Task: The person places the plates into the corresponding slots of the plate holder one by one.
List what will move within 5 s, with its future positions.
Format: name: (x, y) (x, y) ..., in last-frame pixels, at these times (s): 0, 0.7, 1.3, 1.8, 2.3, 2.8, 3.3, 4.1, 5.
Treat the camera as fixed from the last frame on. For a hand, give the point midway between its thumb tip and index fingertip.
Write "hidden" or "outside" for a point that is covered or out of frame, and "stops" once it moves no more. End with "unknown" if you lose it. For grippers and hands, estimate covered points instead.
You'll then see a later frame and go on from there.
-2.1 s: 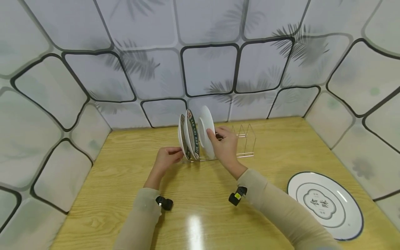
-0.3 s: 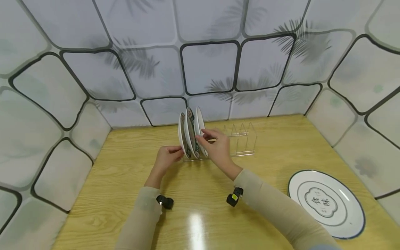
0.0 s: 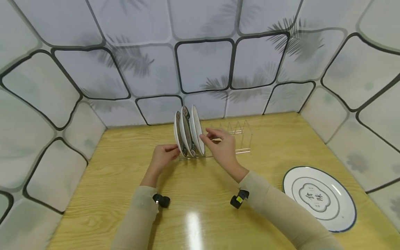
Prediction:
white blue-rimmed plate with characters: (319, 199) (319, 199) (319, 199) (319, 199) (321, 200) (321, 201) (319, 200) (302, 182) (272, 172)
right hand: (202, 133) (230, 140) (261, 153) (275, 173) (283, 194) (286, 197) (286, 195) (277, 179) (271, 161)

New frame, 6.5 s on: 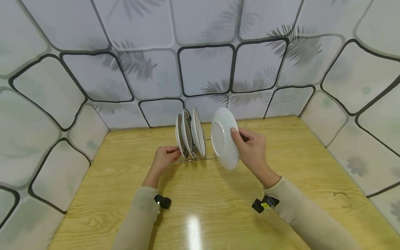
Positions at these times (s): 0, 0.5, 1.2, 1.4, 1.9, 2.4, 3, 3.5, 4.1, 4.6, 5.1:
white blue-rimmed plate with characters: (224, 138) (218, 132) (213, 129) (212, 129) (209, 130) stops
right hand: (231, 130) (223, 124) (214, 121) (212, 121) (209, 126) (206, 130) (203, 133) (214, 127) (238, 125) (252, 130) (251, 135)

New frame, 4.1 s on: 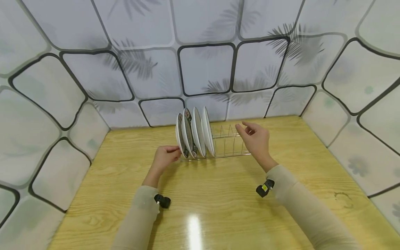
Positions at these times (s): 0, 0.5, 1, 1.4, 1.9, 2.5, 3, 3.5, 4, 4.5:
right hand: (238, 124) (253, 130) (251, 135) (251, 137) (251, 138) (251, 144) (253, 152) (252, 158) (252, 158) (256, 154)

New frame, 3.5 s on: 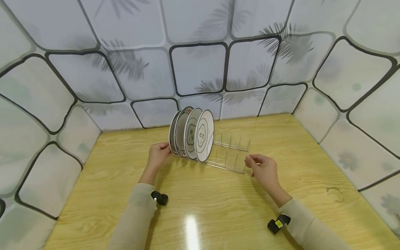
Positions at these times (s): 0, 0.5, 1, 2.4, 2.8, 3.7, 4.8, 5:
white plate with thin dark rim: (192, 133) (192, 133) (191, 133) (191, 133) (190, 133) (188, 134) (191, 114) (192, 114)
plate with green lettered border: (181, 132) (181, 132) (180, 131) (180, 131) (179, 132) (178, 132) (186, 107) (187, 106)
left hand: (173, 144) (172, 145) (169, 152) (233, 156) (236, 153) (235, 152) (221, 161) (216, 163)
right hand: (246, 157) (246, 157) (250, 152) (249, 138) (248, 140) (248, 143) (239, 161) (236, 166)

